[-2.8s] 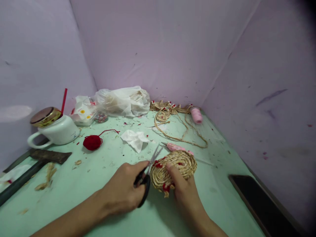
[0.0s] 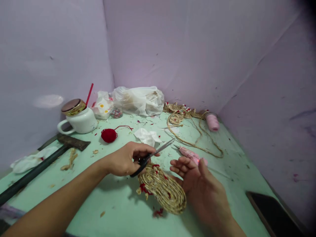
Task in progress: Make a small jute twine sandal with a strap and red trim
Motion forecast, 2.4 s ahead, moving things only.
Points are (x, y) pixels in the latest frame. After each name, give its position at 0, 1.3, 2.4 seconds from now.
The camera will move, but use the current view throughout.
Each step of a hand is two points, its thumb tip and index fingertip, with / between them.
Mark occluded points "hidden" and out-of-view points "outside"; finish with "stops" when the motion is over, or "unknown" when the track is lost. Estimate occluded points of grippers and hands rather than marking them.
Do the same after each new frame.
black-handled scissors: (151, 156) (157, 174) (161, 187)
coiled jute sandal sole with red yarn: (161, 188) (175, 158) (169, 164)
left hand: (147, 174)/(157, 157) (154, 185)/(155, 180) (152, 199)/(153, 196)
right hand: (200, 157)/(184, 162) (183, 168)/(191, 154) (172, 174)/(182, 160)

